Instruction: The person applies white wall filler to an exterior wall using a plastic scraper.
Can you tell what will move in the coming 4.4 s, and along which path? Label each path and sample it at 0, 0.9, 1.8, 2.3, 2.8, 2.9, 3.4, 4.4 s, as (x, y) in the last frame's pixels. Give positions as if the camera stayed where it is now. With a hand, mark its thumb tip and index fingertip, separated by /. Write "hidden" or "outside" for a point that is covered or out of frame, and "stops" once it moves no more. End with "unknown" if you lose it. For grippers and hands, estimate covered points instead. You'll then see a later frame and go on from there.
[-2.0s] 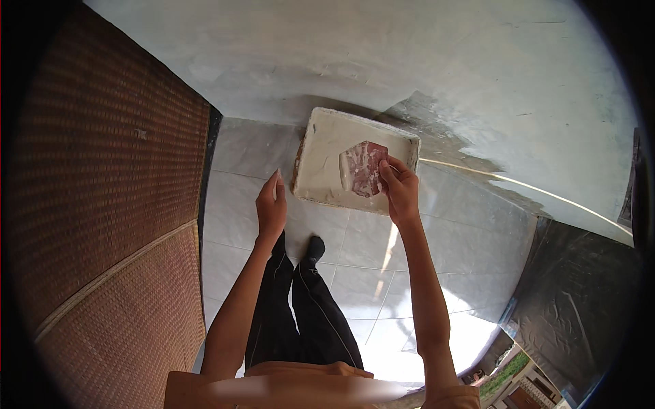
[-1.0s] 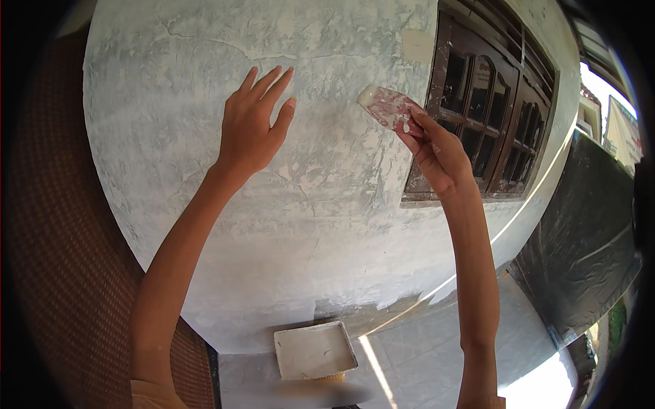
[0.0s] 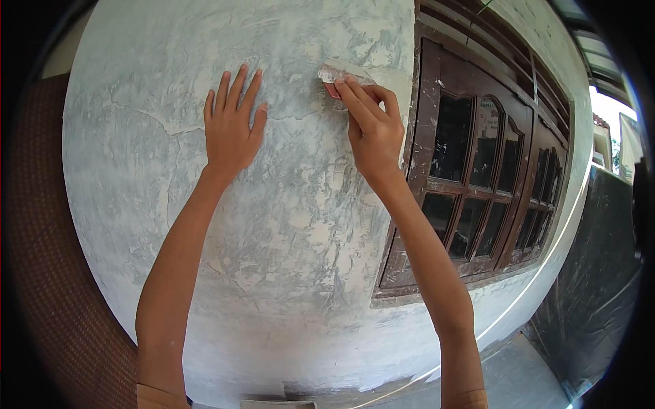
red plastic scraper: (341, 82) (332, 137) (350, 70) (348, 81) (362, 92) (363, 94) (357, 92) (367, 99)
right hand: (352, 110)/(341, 83) (351, 152)/(344, 129) (377, 58)/(383, 52) (379, 69)/(384, 60) (392, 79)/(397, 70) (385, 84)/(390, 74) (382, 82)/(387, 74) (395, 88)/(401, 80)

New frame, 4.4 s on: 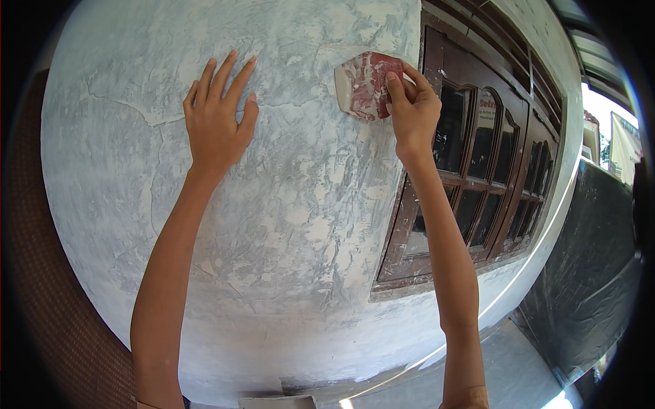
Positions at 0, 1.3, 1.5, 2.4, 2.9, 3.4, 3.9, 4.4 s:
red plastic scraper: (368, 86) (428, 76) (352, 55) (415, 73) (437, 83) (447, 91) (426, 74) (394, 69)
right hand: (399, 75)/(404, 67) (439, 74)/(444, 68) (382, 45)/(387, 39) (433, 71)/(437, 65) (452, 81)/(455, 75) (462, 89)/(466, 85) (444, 69)/(448, 66) (417, 64)/(422, 59)

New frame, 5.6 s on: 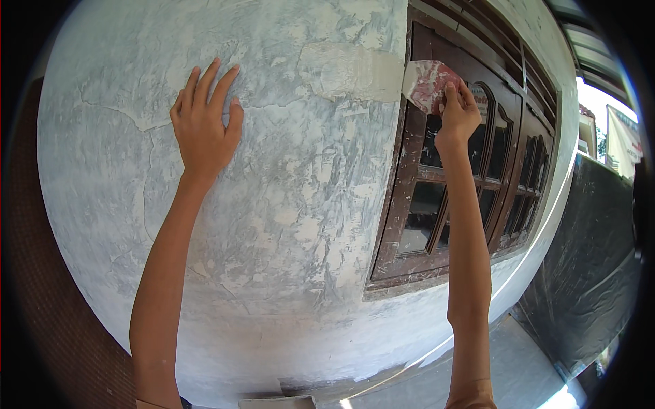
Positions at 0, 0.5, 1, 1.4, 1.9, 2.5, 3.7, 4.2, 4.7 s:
red plastic scraper: (431, 86) (427, 92) (381, 66) (344, 47) (385, 66) (362, 71) (376, 61) (389, 62) (442, 89)
right hand: (444, 81)/(447, 76) (442, 86)/(445, 81) (406, 59)/(412, 54) (371, 39)/(379, 32) (409, 59)/(413, 53) (385, 63)/(391, 57) (401, 55)/(407, 49) (413, 58)/(418, 52) (462, 91)/(466, 88)

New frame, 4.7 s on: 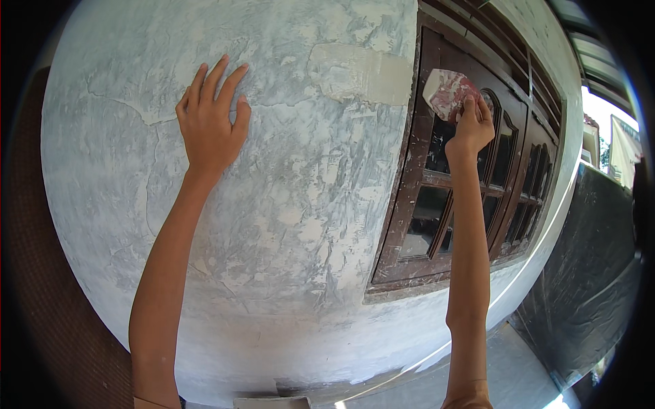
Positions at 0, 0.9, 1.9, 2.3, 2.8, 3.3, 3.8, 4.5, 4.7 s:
red plastic scraper: (449, 94) (402, 95) (366, 54) (433, 81) (395, 82) (430, 114) (297, 247) outside outside
right hand: (469, 97)/(473, 94) (424, 89)/(428, 84) (392, 50)/(399, 44) (450, 78)/(456, 75) (416, 76)/(421, 69) (451, 112)/(454, 106) (313, 241)/(322, 224) outside outside

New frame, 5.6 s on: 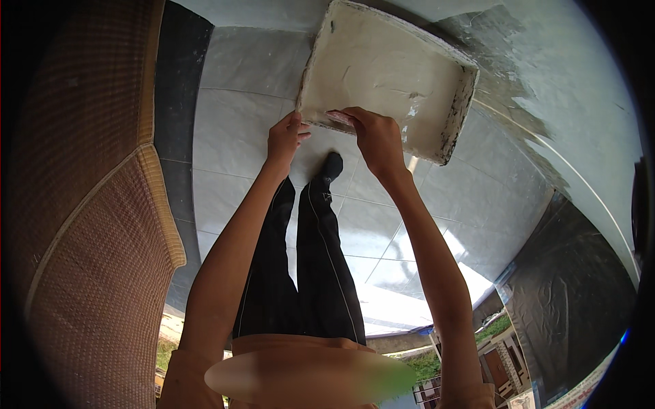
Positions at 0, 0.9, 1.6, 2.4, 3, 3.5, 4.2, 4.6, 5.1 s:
red plastic scraper: (342, 119) (377, 109) hidden hidden hidden hidden hidden hidden hidden
left hand: (299, 112)/(301, 113) (281, 113)/(274, 104) unknown
right hand: (356, 122)/(343, 111) (395, 101)/(393, 90) unknown

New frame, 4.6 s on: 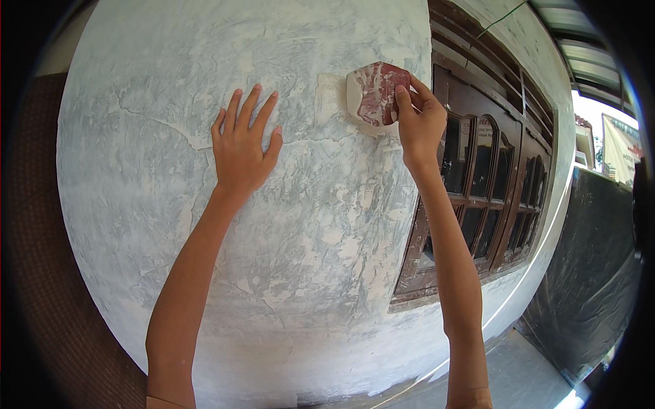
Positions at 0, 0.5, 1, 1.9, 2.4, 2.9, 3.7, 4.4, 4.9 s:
red plastic scraper: (377, 94) (410, 90) (396, 86) (355, 68) (369, 100) (375, 103) (376, 95) (378, 86) (351, 65)
left hand: (273, 129)/(275, 97) (268, 129)/(272, 97) (266, 131)/(272, 99) (266, 131)/(273, 99) (265, 130)/(270, 101) (258, 131)/(267, 100) (259, 130)/(268, 100) (259, 133)/(265, 103) (264, 132)/(268, 103)
right hand: (402, 88)/(408, 77) (425, 86)/(430, 80) (417, 82)/(423, 77) (375, 56)/(380, 46) (391, 92)/(395, 85) (395, 97)/(400, 90) (401, 92)/(406, 85) (400, 83)/(406, 77) (376, 59)/(380, 53)

